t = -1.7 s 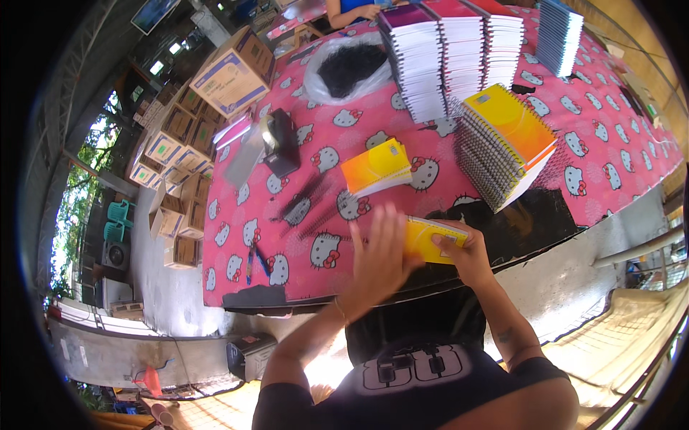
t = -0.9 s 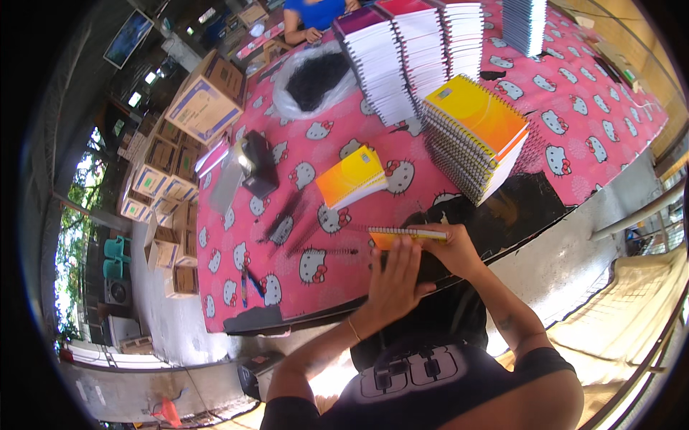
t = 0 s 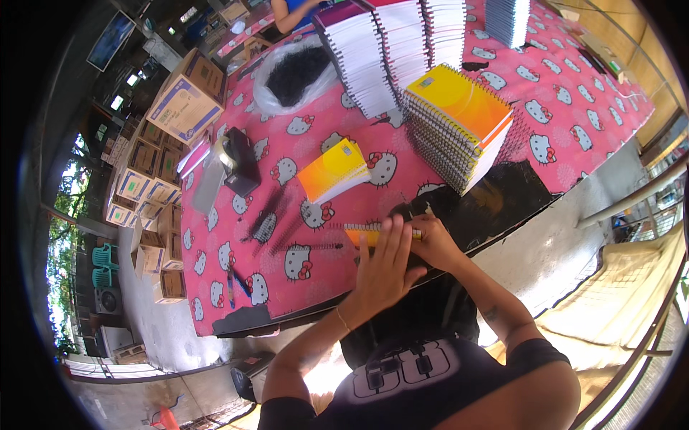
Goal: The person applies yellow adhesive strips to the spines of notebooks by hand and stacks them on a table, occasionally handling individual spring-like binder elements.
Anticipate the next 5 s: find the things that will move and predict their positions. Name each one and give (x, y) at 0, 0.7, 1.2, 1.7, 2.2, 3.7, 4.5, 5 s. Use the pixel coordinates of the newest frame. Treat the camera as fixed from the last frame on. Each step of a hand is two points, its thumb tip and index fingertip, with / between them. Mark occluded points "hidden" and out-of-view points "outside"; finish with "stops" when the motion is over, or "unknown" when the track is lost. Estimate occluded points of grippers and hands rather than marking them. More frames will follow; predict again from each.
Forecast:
yellow-orange notebook: (377, 234) (403, 239) (406, 235) (466, 103) (456, 95) (461, 102) stops
yellow-orange notebook: (332, 170) (332, 170) (332, 170) (332, 170) (332, 170) (387, 233) stops
black spiral binding coil: (364, 227) (400, 232) (404, 223) (446, 125) (440, 117) stops
black spiral binding coil: (314, 246) (314, 246) (314, 246) (314, 246) (314, 246) (314, 246) (330, 242) (342, 243)
left hand: (422, 261)/(401, 220) (406, 237)/(402, 226) (398, 234)/(400, 223) (441, 131)/(461, 117) (434, 64)/(425, 82) (383, 246)/(363, 217) (341, 248)/(338, 239) (351, 250)/(346, 236)
right hand: (400, 241)/(396, 230) (428, 236)/(423, 232) (423, 228)/(427, 218) (489, 139)/(495, 96) (473, 108)/(470, 108) (402, 230)/(408, 209) (401, 235)/(396, 226) (399, 239)/(392, 229)

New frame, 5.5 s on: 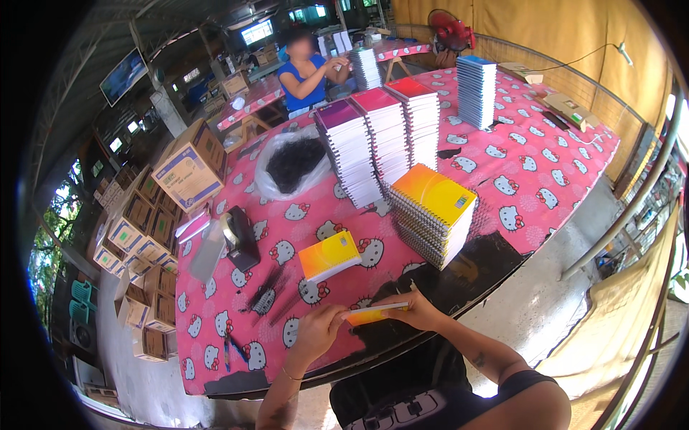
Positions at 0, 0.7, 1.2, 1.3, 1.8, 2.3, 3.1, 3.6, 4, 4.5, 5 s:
yellow-orange notebook: (375, 314) (369, 314) (376, 317) (375, 311) (376, 308) (377, 308) (362, 312) (389, 314) (386, 317) (420, 234) (420, 188)
black spiral binding coil: (338, 314) (340, 309) (363, 306) (367, 299) (368, 304) (374, 304) (346, 306) (384, 308) (377, 307) (435, 208) (414, 205)
left hand: (347, 319)/(345, 308) (347, 314)/(340, 296) (388, 330)/(355, 298) (378, 308)/(343, 276) (370, 321)/(358, 299) (389, 317)/(355, 283) (407, 332)/(383, 296) (381, 311)/(381, 303) (378, 311)/(376, 302) (397, 199)/(401, 173) (351, 198)/(345, 182)
right hand: (384, 314)/(374, 305) (378, 313)/(371, 302) (380, 314)/(375, 306) (380, 311)/(373, 302) (382, 315)/(374, 305) (380, 317)/(371, 304) (381, 320)/(374, 309) (399, 308)/(396, 304) (387, 309)/(395, 302) (436, 243)/(424, 182) (442, 225)/(435, 193)

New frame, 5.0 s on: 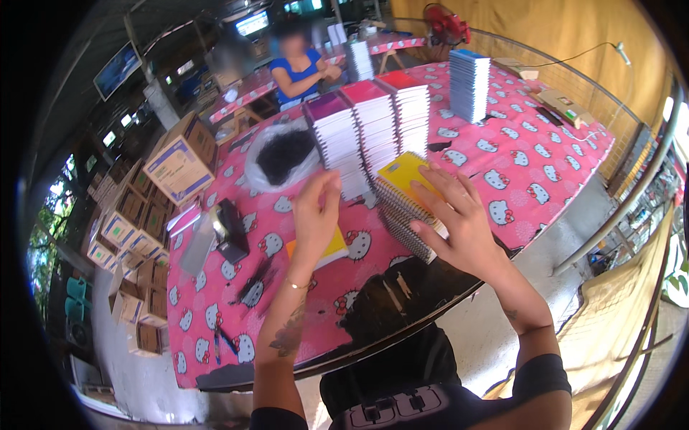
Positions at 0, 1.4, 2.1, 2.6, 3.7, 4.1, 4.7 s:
yellow-orange notebook: (329, 245) (363, 296) (363, 302) (358, 318) (370, 315) (370, 304) (351, 306)
black spiral binding coil: hidden (308, 302) (326, 301) hidden hidden hidden hidden
left hand: (340, 189)/(335, 172) (318, 303)/(316, 295) (336, 302)/(331, 293) (338, 306)/(327, 292) (372, 312)/(336, 282) (375, 309)/(340, 274) (396, 321)/(369, 283)
right hand: (430, 218)/(424, 185) (373, 296)/(366, 288) (376, 302)/(371, 292) (374, 313)/(368, 301) (374, 308)/(369, 295) (370, 310)/(362, 295) (372, 305)/(368, 296)

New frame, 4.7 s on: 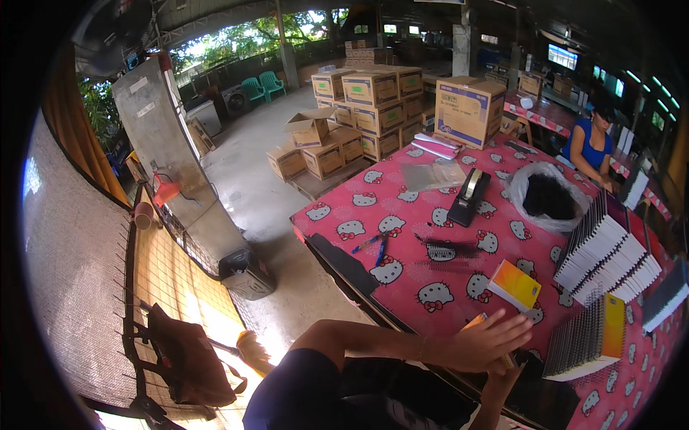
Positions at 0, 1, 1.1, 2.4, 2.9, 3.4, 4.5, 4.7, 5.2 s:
yellow-orange notebook: (490, 342) (493, 345) (494, 345) (612, 332) stops
yellow-orange notebook: (516, 285) (516, 285) (516, 285) (516, 285) (515, 283) (515, 311) (490, 349) stops
black spiral binding coil: hidden (489, 336) (489, 336) (600, 329) stops
left hand: (489, 383)/(520, 344) (500, 355)/(507, 348) (501, 356)/(508, 349) (594, 335)/(605, 336) (538, 296)/(546, 285) (507, 311)/(515, 302) (476, 323)/(483, 316) (475, 322)/(482, 314) (478, 325)/(486, 318)
right hand: (495, 356)/(497, 348) (500, 364)/(504, 357) (500, 364)/(503, 357) (609, 360)/(619, 347) (596, 369)/(625, 352) (548, 368)/(576, 352) (497, 355)/(500, 345) (496, 356)/(499, 345) (493, 359)/(496, 347)

